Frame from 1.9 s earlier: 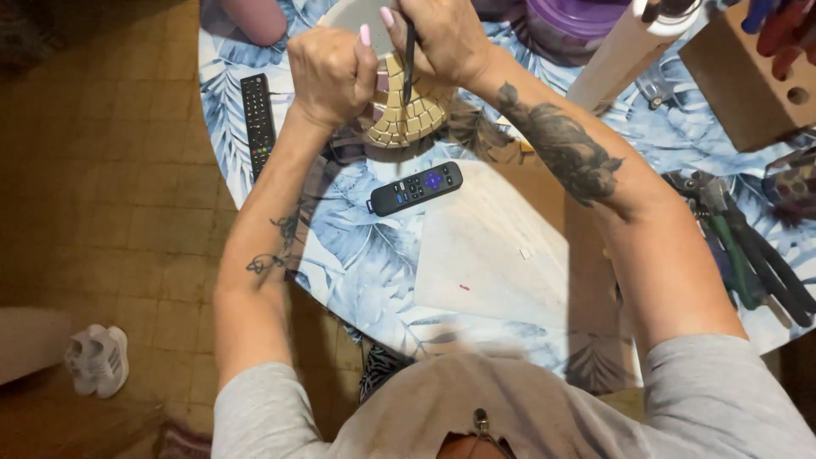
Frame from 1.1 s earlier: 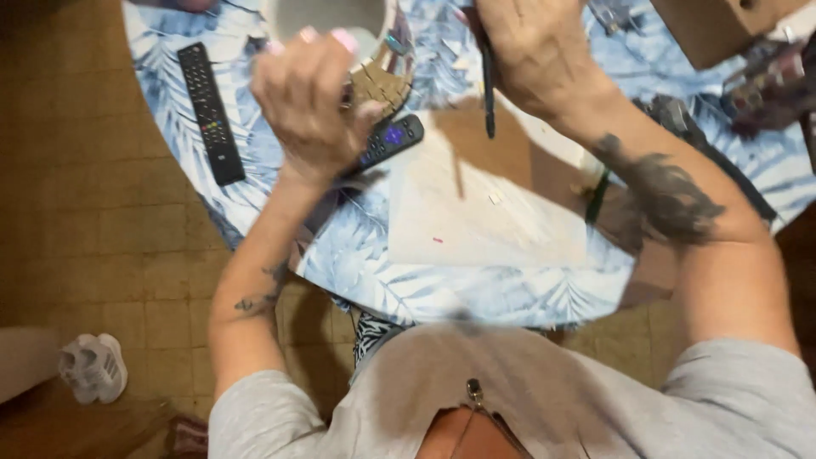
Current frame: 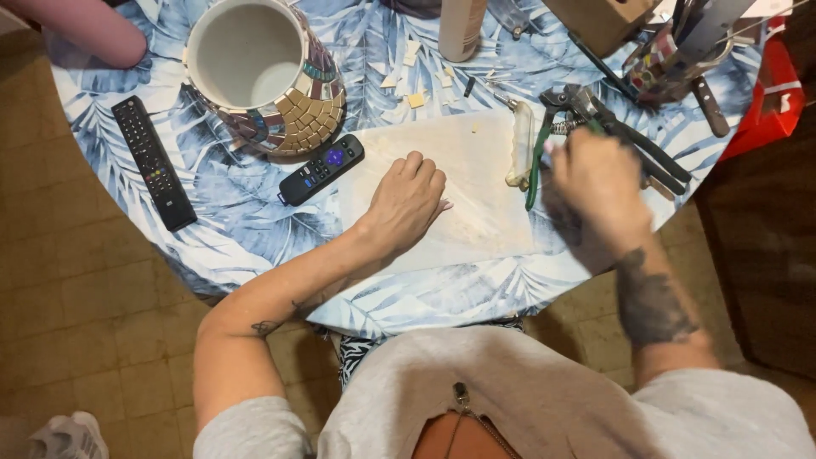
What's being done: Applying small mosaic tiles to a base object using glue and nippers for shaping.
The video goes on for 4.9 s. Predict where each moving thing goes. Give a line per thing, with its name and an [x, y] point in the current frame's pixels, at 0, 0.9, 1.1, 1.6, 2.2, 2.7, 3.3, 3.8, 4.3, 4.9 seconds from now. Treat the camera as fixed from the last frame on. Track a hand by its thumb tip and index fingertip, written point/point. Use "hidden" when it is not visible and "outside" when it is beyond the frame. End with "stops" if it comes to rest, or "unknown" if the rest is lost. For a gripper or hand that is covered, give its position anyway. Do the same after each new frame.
small black remote with purple pad: [321, 170] [321, 170] [294, 187] [202, 148] [219, 161] stops
green-handled tile nippers: [556, 130] [556, 130] [556, 130] [556, 130] [556, 130] [555, 124] [605, 164] [547, 187] [504, 125] [518, 156]
left hand: [447, 203]/[430, 188] [389, 243]/[384, 247] [391, 262]/[388, 265] [367, 278]/[373, 281] [401, 175]/[400, 179] [408, 163]/[418, 162] [427, 179]/[428, 159] [444, 189]/[425, 181] [416, 159]/[417, 166] [373, 161]/[377, 177]
right hand: [551, 146]/[569, 159] [364, 183]/[364, 167] [299, 192]/[287, 178] [209, 165]/[187, 132] [525, 154]/[533, 154] [540, 149]/[556, 157] [631, 193]/[652, 205] [555, 227]/[568, 179] [500, 162]/[484, 150] [533, 191]/[544, 181]

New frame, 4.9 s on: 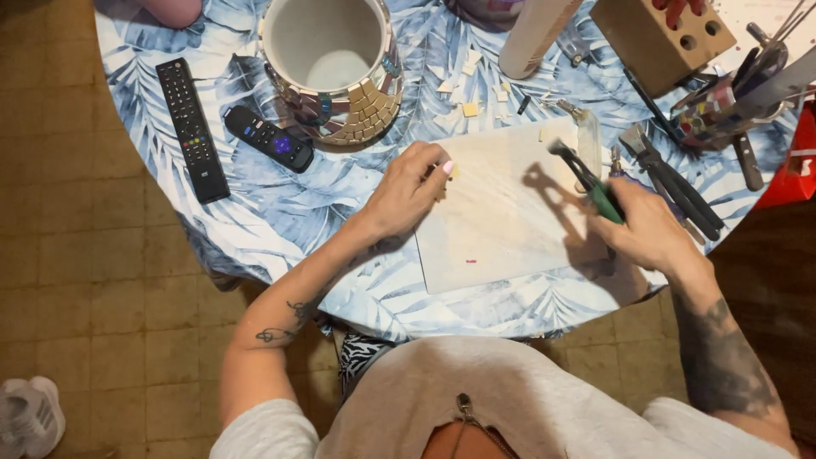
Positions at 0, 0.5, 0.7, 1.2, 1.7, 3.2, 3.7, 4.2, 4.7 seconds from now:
green-handled tile nippers: [589, 182] [554, 190] [562, 165] [528, 184] [522, 186] [524, 173] [521, 175] [513, 175] [516, 170]
small gold mosaic tile: hidden [419, 211] [426, 216] [467, 191] [479, 195] [459, 172] [460, 174] [456, 174] [456, 168]
pale sandpaper sheet: [507, 204] [471, 192] [479, 201] stops
left hand: [450, 165]/[444, 181] [416, 202]/[414, 211] [424, 212]/[421, 222] [457, 190]/[468, 200] [470, 195]/[482, 202] [451, 164]/[452, 189] [452, 163]/[452, 185] [448, 163]/[448, 186] [449, 159]/[446, 182]
right hand: [589, 218]/[598, 209] [552, 235]/[560, 202] [556, 208]/[560, 185] [505, 220]/[516, 190] [483, 209]/[508, 180] [547, 191]/[546, 172] [550, 187]/[542, 172] [543, 187]/[535, 171] [545, 179]/[543, 168]

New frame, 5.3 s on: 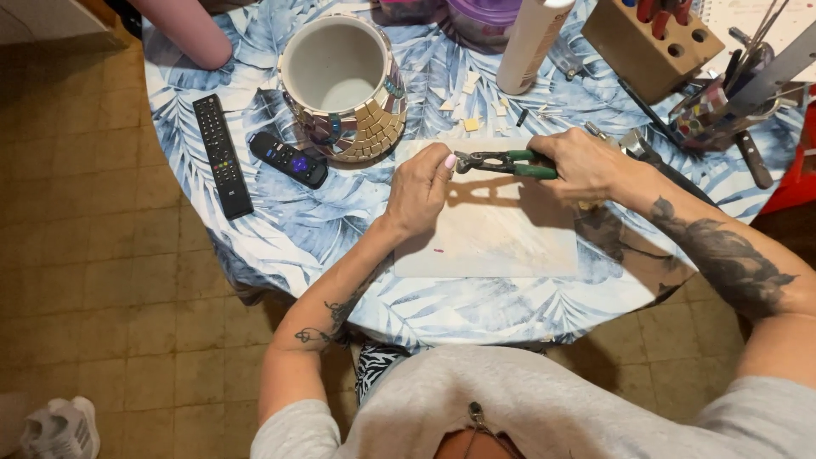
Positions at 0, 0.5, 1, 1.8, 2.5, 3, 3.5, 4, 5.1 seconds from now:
green-handled tile nippers: [506, 163] [507, 175] [506, 170] [508, 175] [509, 175] [512, 177] [642, 157] [648, 163] [648, 163]
small gold mosaic tile: hidden hidden hidden hidden hidden hidden hidden [396, 258] [452, 215]
left hand: [447, 157]/[448, 175] [451, 167]/[451, 188] [448, 162]/[451, 185] [450, 164]/[451, 187] [451, 167]/[452, 190] [455, 164]/[457, 190] [456, 167]/[450, 186] [387, 250]/[402, 262] [400, 232]/[402, 239]
right hand: [535, 181]/[546, 171] [542, 191]/[547, 183] [541, 190]/[546, 178] [537, 193]/[532, 180] [537, 194]/[533, 181] [540, 195]/[543, 189] [618, 179]/[674, 151] [575, 246]/[587, 235] [569, 249]/[582, 232]

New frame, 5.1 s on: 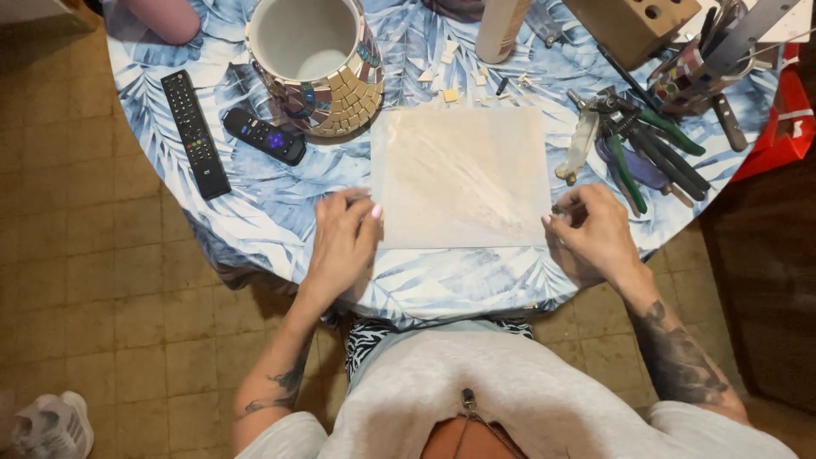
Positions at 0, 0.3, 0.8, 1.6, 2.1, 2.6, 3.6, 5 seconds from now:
small gold mosaic tile: [429, 188] [445, 175] [471, 168] [466, 175] hidden hidden hidden hidden
left hand: [379, 208]/[382, 216] [436, 169]/[454, 180] [459, 187]/[459, 170] [469, 185]/[464, 165] [461, 226]/[461, 199] stops
right hand: [550, 222]/[563, 204] [491, 181]/[485, 167] [476, 169]/[475, 155] [470, 172]/[459, 182] [475, 184]/[484, 183] [494, 204]/[504, 204] [421, 138]/[428, 140] [499, 205]/[504, 204]

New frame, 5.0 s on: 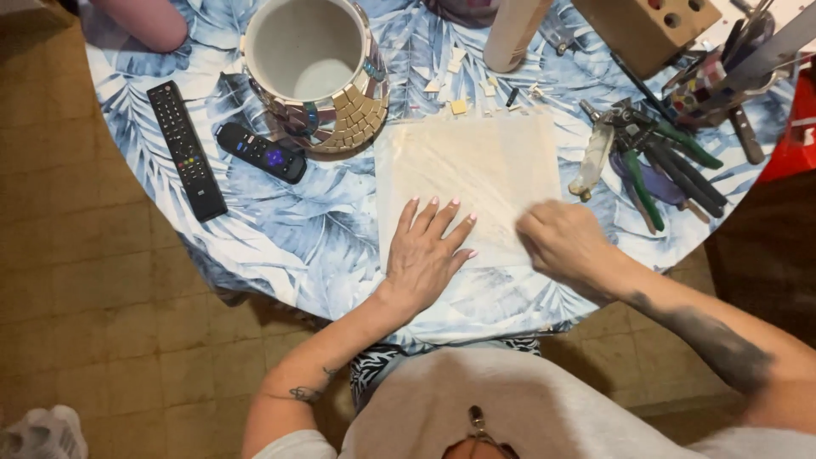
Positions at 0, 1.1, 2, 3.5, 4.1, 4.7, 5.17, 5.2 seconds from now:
small gold mosaic tile: hidden [510, 218] [501, 223] hidden hidden [501, 229] stops
left hand: [474, 251]/[473, 218] [518, 243]/[519, 203] [500, 242]/[501, 215] [494, 296]/[473, 233] [500, 297]/[476, 235] [507, 243]/[509, 217] [497, 242]/[508, 222] [496, 241]/[505, 219]
right hand: [515, 226]/[520, 225] [511, 213]/[518, 237] [506, 225]/[510, 237] [523, 243]/[534, 241] [537, 239]/[547, 240] [506, 227]/[511, 251] [503, 225]/[505, 244] [503, 226]/[505, 244]

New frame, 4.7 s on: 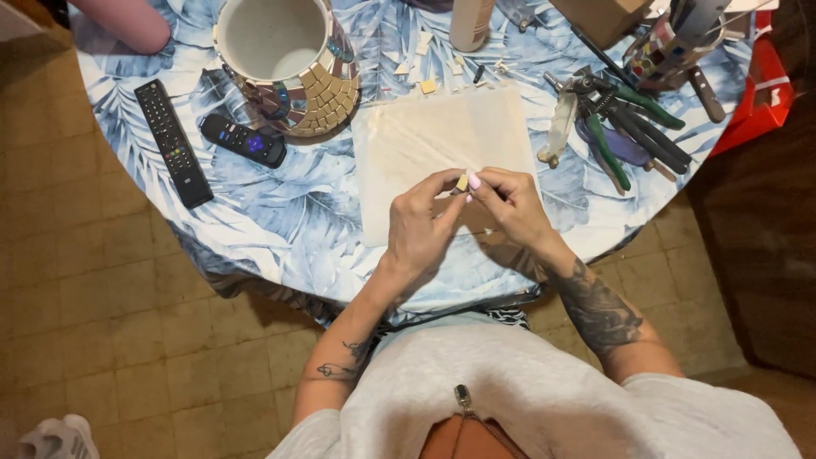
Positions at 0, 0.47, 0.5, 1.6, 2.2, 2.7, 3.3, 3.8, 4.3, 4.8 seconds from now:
small gold mosaic tile: [462, 184] [460, 187] [459, 187] [453, 185] [454, 190] [453, 191] [443, 184] [446, 185] [451, 193] hidden
left hand: [468, 196]/[466, 170] [456, 193]/[465, 173] [455, 193]/[462, 171] [453, 192]/[449, 178] [459, 196]/[445, 181] [455, 196]/[450, 183] [439, 193]/[441, 180] [440, 192]/[442, 180] [446, 202]/[446, 177] [456, 236]/[451, 201]
right hand: [466, 182]/[474, 205] [463, 180]/[467, 198] [463, 180]/[466, 197] [458, 176]/[457, 192] [458, 175]/[460, 199] [458, 181]/[458, 204] [448, 183]/[447, 194] [457, 179]/[449, 196] [456, 185]/[459, 199] [486, 196]/[497, 198]

